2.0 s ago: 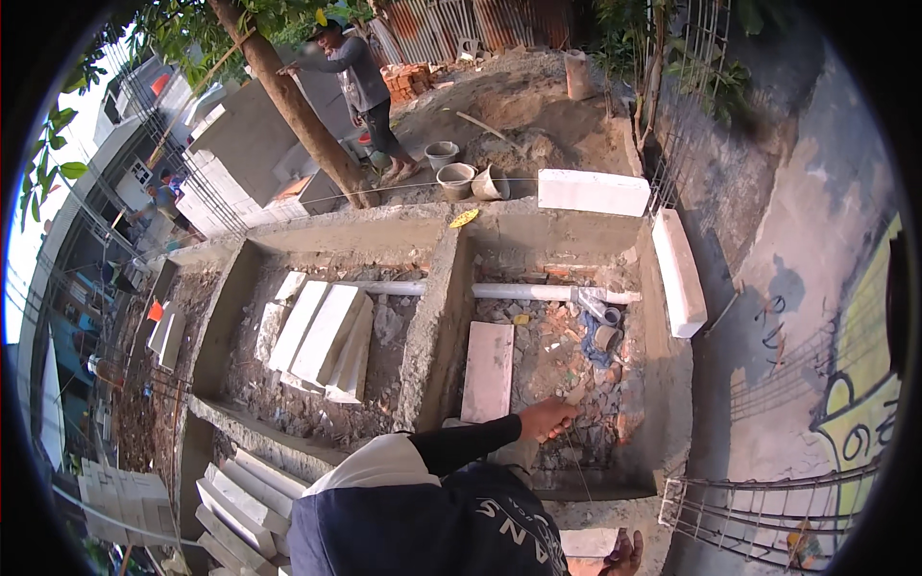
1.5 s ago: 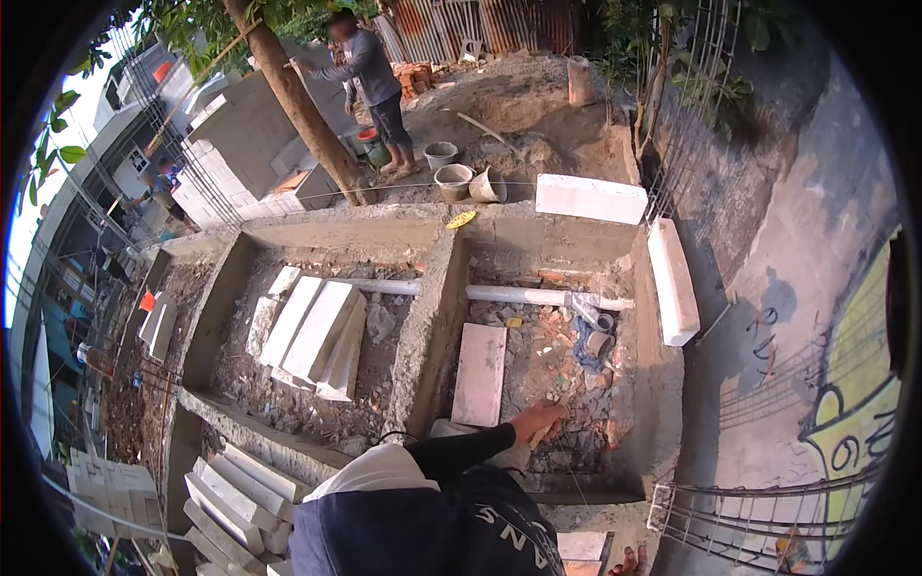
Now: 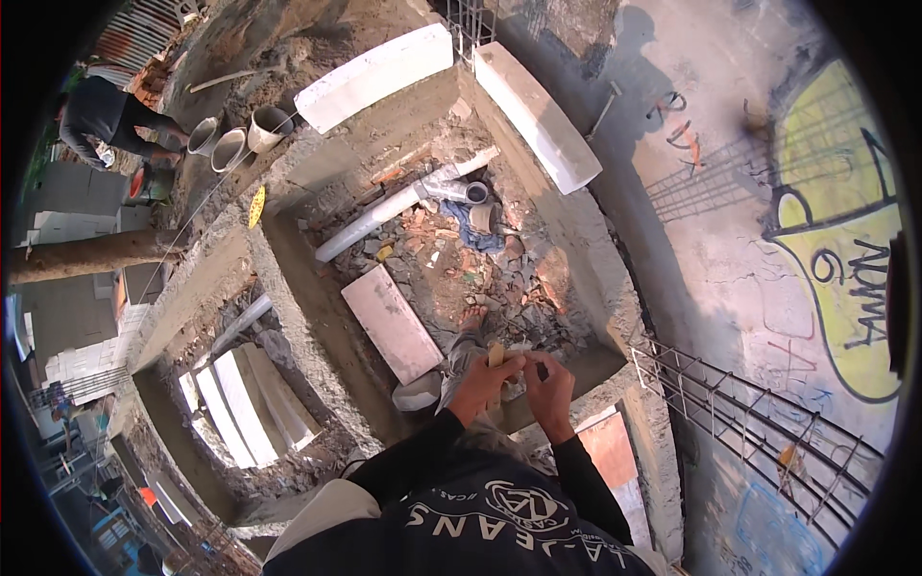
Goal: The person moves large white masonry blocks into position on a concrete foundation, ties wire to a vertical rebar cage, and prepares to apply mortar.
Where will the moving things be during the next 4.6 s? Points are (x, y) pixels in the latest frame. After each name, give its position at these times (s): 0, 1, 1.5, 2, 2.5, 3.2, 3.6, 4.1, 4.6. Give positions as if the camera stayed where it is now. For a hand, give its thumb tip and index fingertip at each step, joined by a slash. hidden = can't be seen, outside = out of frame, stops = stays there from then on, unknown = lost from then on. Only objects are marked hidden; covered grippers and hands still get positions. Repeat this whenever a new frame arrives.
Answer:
wooden stick spool wound with string: (496, 359) (487, 265) (405, 274) hidden hidden (465, 144) (463, 131) (471, 141) (481, 160)
grey-brown concrete chunk: (480, 217) (480, 217) (480, 217) (480, 217) (480, 217) (480, 217) (487, 211) (485, 178) (485, 178)
left hand: (522, 363)/(523, 364) (501, 274)/(490, 274) (411, 285)/(398, 275) (349, 229)/(342, 235) (309, 246)/(306, 254) (472, 136)/(476, 141) (471, 119)/(477, 118) (482, 133)/(490, 135) (494, 156)/(501, 157)
right hand: (529, 361)/(530, 359) (547, 287)/(545, 284) (521, 321)/(526, 324) (462, 284)/(456, 305) (405, 298)/(407, 312) (476, 222)/(492, 225) (499, 213)/(496, 215) (506, 198)/(508, 201) (500, 164)/(496, 155)

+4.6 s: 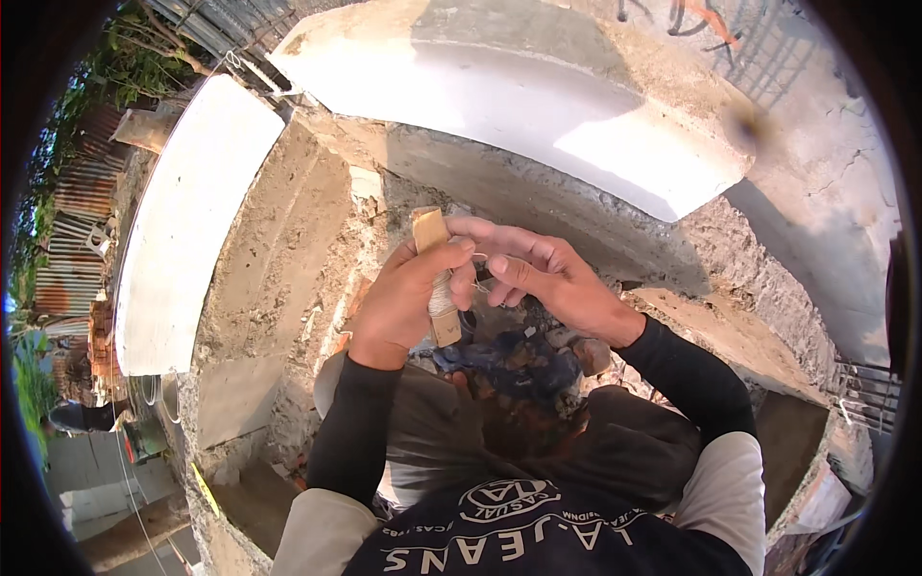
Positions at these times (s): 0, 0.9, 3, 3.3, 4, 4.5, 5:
wooden stick spool wound with string: (438, 279) (538, 306) (558, 338) stops
left hand: (465, 242)/(486, 231) (537, 277)/(552, 278) (523, 264)/(523, 250) (527, 264)/(529, 254) (526, 270)/(529, 270) (531, 276)/(537, 289) (532, 279)/(533, 289)
right hand: (498, 256)/(470, 232) (610, 193)/(595, 204) (545, 256)/(537, 259) (548, 250)/(533, 262) (548, 259)/(547, 244) (549, 256)/(548, 248) (554, 249)/(551, 241)

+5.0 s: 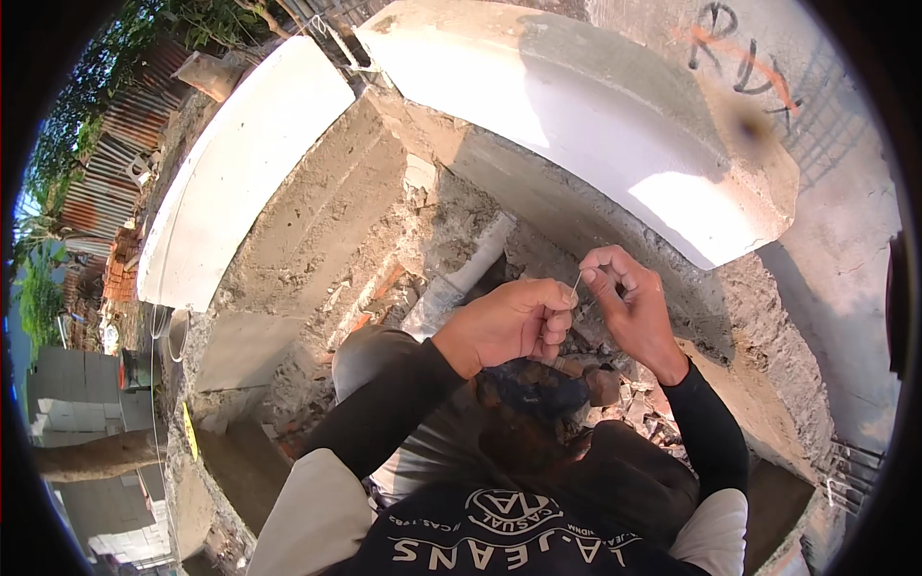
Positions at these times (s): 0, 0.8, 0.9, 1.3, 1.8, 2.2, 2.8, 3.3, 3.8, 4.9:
left hand: (566, 294)/(565, 305) (552, 258)/(577, 272) (556, 259)/(579, 275) (544, 260)/(557, 261) (548, 286)/(549, 285) (556, 284)/(556, 278) (552, 276)/(552, 277) (558, 294)/(560, 280) (550, 283)/(553, 278) (536, 276)/(543, 286)
right hand: (591, 271)/(590, 263) (583, 292)/(579, 272) (584, 295)/(580, 276) (567, 322)/(561, 310) (558, 315)/(551, 316) (573, 286)/(565, 292) (570, 286)/(556, 290) (572, 281)/(558, 291) (575, 285)/(566, 286) (600, 263)/(602, 259)

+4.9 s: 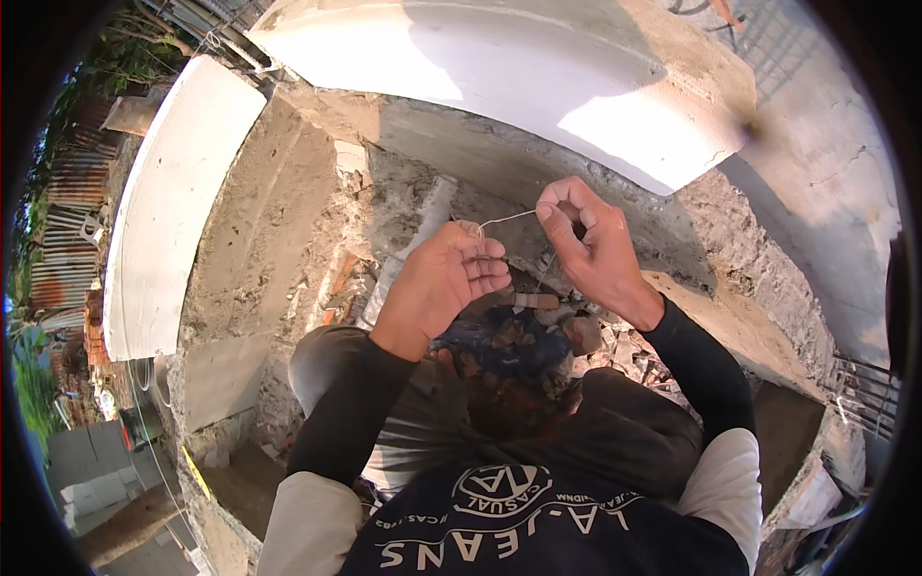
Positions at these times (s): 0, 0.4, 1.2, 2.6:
left hand: (478, 238)/(487, 247) (453, 215)/(462, 216) (472, 214)/(463, 200) (498, 244)/(487, 228)
right hand: (545, 210)/(548, 205) (517, 247)/(516, 248) (513, 252)/(512, 235) (519, 239)/(508, 234)

